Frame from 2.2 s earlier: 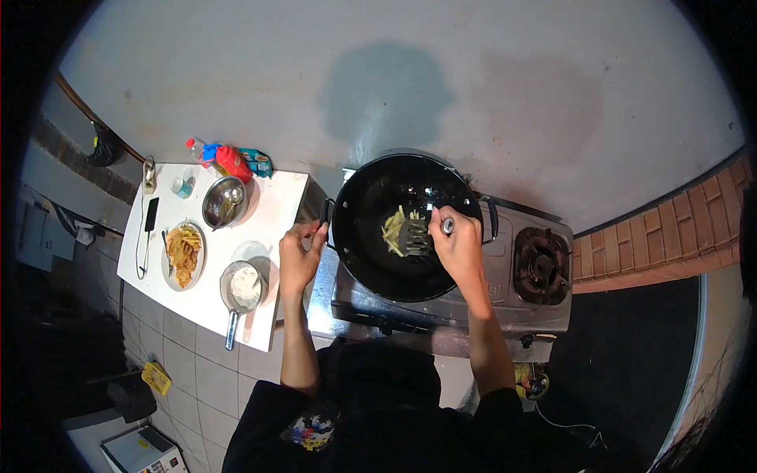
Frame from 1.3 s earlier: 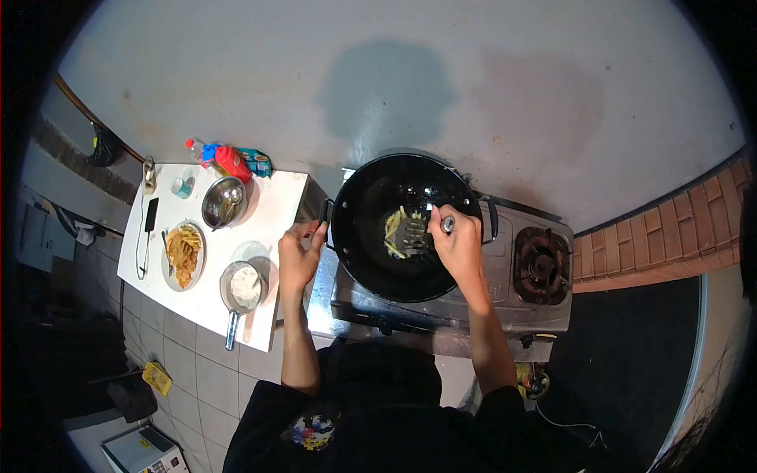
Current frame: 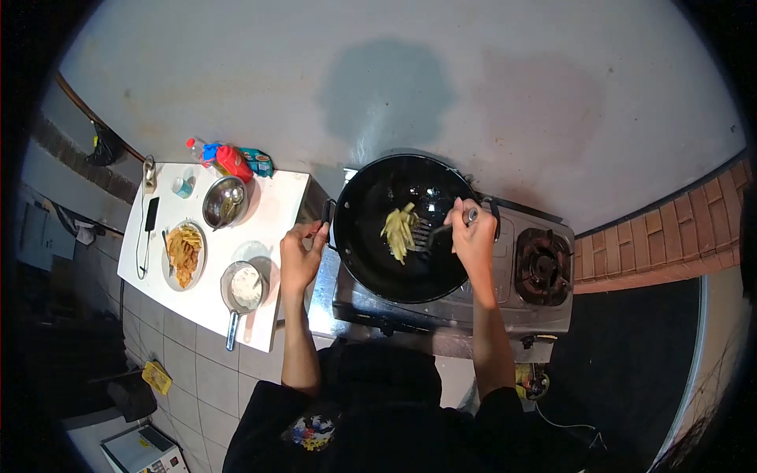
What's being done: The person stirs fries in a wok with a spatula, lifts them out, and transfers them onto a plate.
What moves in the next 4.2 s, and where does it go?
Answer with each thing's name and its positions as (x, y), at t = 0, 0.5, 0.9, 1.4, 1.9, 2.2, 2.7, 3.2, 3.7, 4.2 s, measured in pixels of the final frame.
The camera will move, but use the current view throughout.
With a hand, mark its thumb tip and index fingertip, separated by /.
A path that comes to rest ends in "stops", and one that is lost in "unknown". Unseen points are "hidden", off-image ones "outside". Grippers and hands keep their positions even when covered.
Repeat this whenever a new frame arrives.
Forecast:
grey slotted spatula: (439, 229) (437, 226) (441, 227) (434, 229) (432, 221) (416, 213) (403, 216) (449, 223) (416, 226) (447, 230)
bunch of pale yellow fries: (400, 231) (388, 232) (389, 231) (395, 235) (398, 239) (401, 241) (399, 242) (401, 235) (378, 231) (398, 239)
right hand: (455, 203)/(455, 220) (457, 199)/(456, 218) (453, 201)/(457, 218) (454, 201)/(450, 223) (450, 194)/(450, 213) (423, 195)/(433, 207) (404, 206)/(415, 213) (458, 200)/(466, 214) (428, 208)/(428, 224) (451, 220)/(460, 228)

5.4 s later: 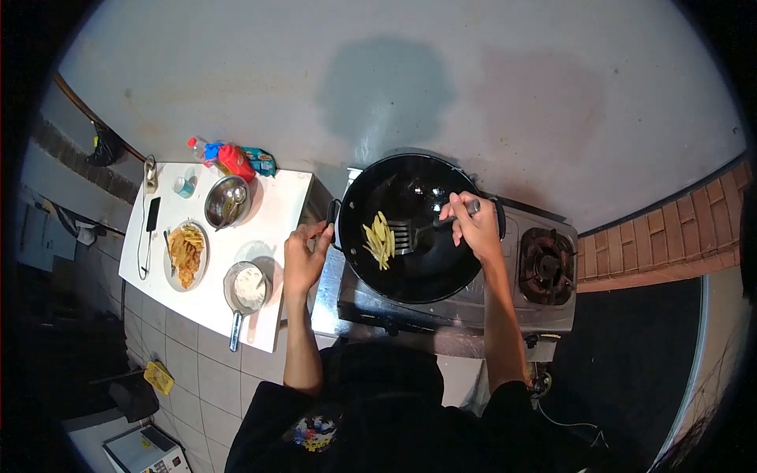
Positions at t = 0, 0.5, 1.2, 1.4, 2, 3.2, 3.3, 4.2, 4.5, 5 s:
grey slotted spatula: (428, 226) (425, 232) (420, 232) (420, 232) (477, 244) (452, 228) (443, 228) (479, 224) (459, 224) (434, 229)
bunch of pale yellow fries: (380, 240) (370, 242) (364, 232) (370, 229) (437, 235) (414, 230) (405, 230) (441, 223) (420, 229) (388, 232)
right hand: (453, 195)/(452, 214) (456, 202)/(454, 222) (456, 207)/(453, 222) (459, 207)/(453, 225) (517, 222)/(506, 236) (477, 202)/(471, 222) (468, 203)/(464, 223) (504, 198)/(499, 216) (482, 201)/(482, 220) (462, 206)/(461, 225)

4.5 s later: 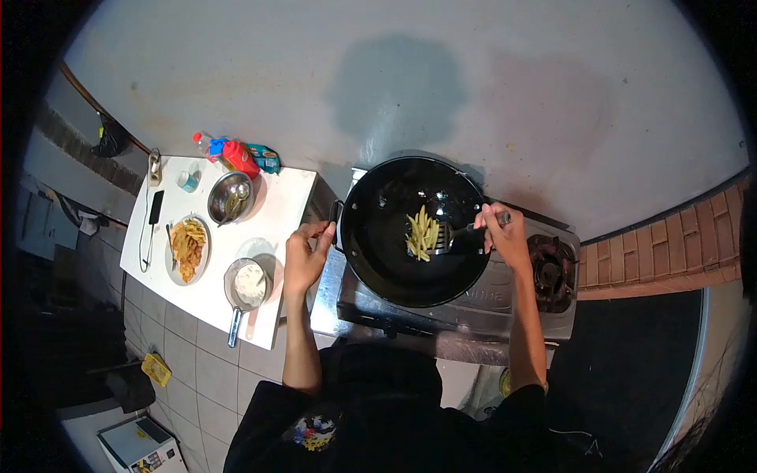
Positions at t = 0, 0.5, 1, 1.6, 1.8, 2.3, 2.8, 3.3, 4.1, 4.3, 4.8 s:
grey slotted spatula: (461, 229) (435, 233) (424, 230) (457, 237) (474, 248) (467, 243) (439, 229) (422, 226) stops
bunch of pale yellow fries: (422, 233) (389, 235) (375, 230) (407, 234) (429, 244) (427, 238) (396, 220) (372, 220) (365, 214) stops
right hand: (485, 206)/(484, 226) (465, 211)/(463, 230) (456, 204)/(453, 223) (494, 215)/(490, 235) (508, 224)/(502, 243) (492, 222)/(485, 239) (468, 208)/(462, 225) (454, 209)/(449, 228) (461, 207)/(453, 225) (462, 208)/(454, 226) (467, 211)/(458, 228)

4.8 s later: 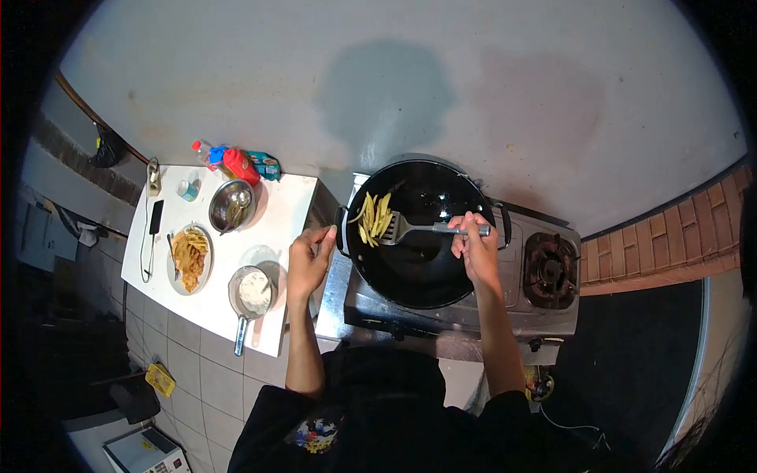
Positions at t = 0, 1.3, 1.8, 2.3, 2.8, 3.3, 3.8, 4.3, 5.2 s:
grey slotted spatula: (428, 228) (475, 241) (480, 244) (456, 238) (447, 235) (487, 239) (460, 238) (440, 236) hidden
bunch of pale yellow fries: (375, 219) (421, 233) (438, 244) (411, 236) (401, 231) (444, 238) (416, 235) (392, 229) hidden
right hand: (471, 213)/(463, 229) (515, 226)/(509, 242) (510, 221)/(506, 239) (485, 217)/(482, 236) (479, 219)/(476, 236) (517, 217)/(511, 235) (489, 219)/(483, 237) (473, 218)/(467, 236) unknown

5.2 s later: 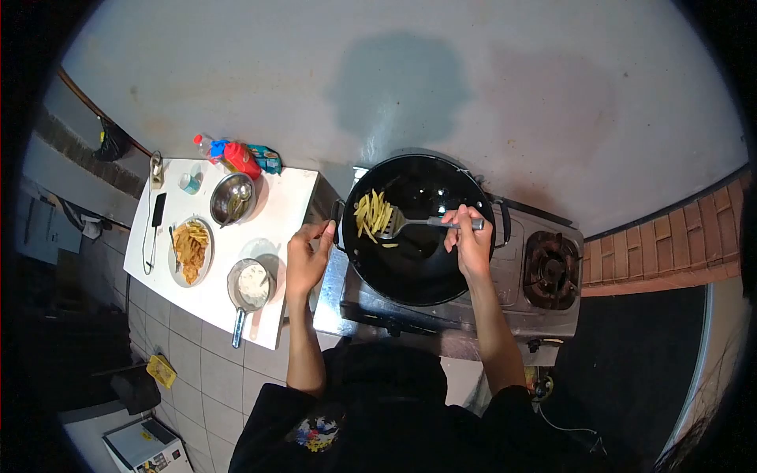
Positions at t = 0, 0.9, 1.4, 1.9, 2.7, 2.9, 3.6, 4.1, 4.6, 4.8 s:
grey slotted spatula: hidden (450, 233) (471, 240) (454, 236) (428, 220) (425, 219) (448, 227) (452, 245) (436, 232) (433, 226)
bunch of pale yellow fries: hidden (401, 227) (430, 240) (411, 234) (377, 217) (374, 214) (396, 222) (410, 245) (392, 229) (386, 222)

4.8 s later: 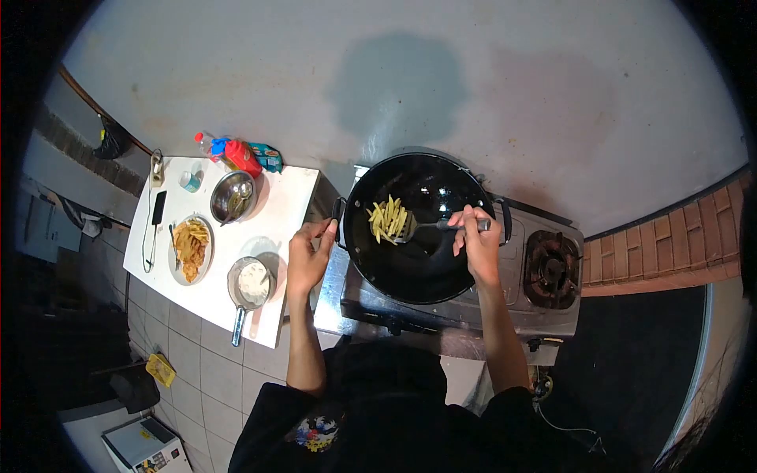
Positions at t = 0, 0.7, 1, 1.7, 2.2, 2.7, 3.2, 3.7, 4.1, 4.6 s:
grey slotted spatula: (434, 225) (451, 228) (436, 227) (426, 216) (431, 218) (450, 228) (453, 236) (452, 239) (465, 249) (482, 248)
bunch of pale yellow fries: (388, 220) (410, 223) (392, 222) (375, 211) (380, 209) (394, 211) (393, 217) (391, 221) (406, 231) (421, 225)
left hand: (334, 226)/(330, 222) (335, 226)/(330, 222) (334, 226)/(330, 221) (336, 225)/(331, 222) (335, 226)/(331, 223) (333, 226)/(329, 220) (309, 256)/(303, 248) (293, 325)/(293, 317) (317, 328)/(315, 317) (335, 309)/(333, 298)
right hand: (468, 207)/(463, 226) (481, 212)/(477, 230) (467, 206)/(463, 225) (465, 201)/(457, 219) (472, 204)/(465, 220) (498, 220)/(486, 235) (505, 229)/(493, 243) (508, 230)/(496, 243) (518, 243)/(509, 254) (540, 243)/(527, 255)

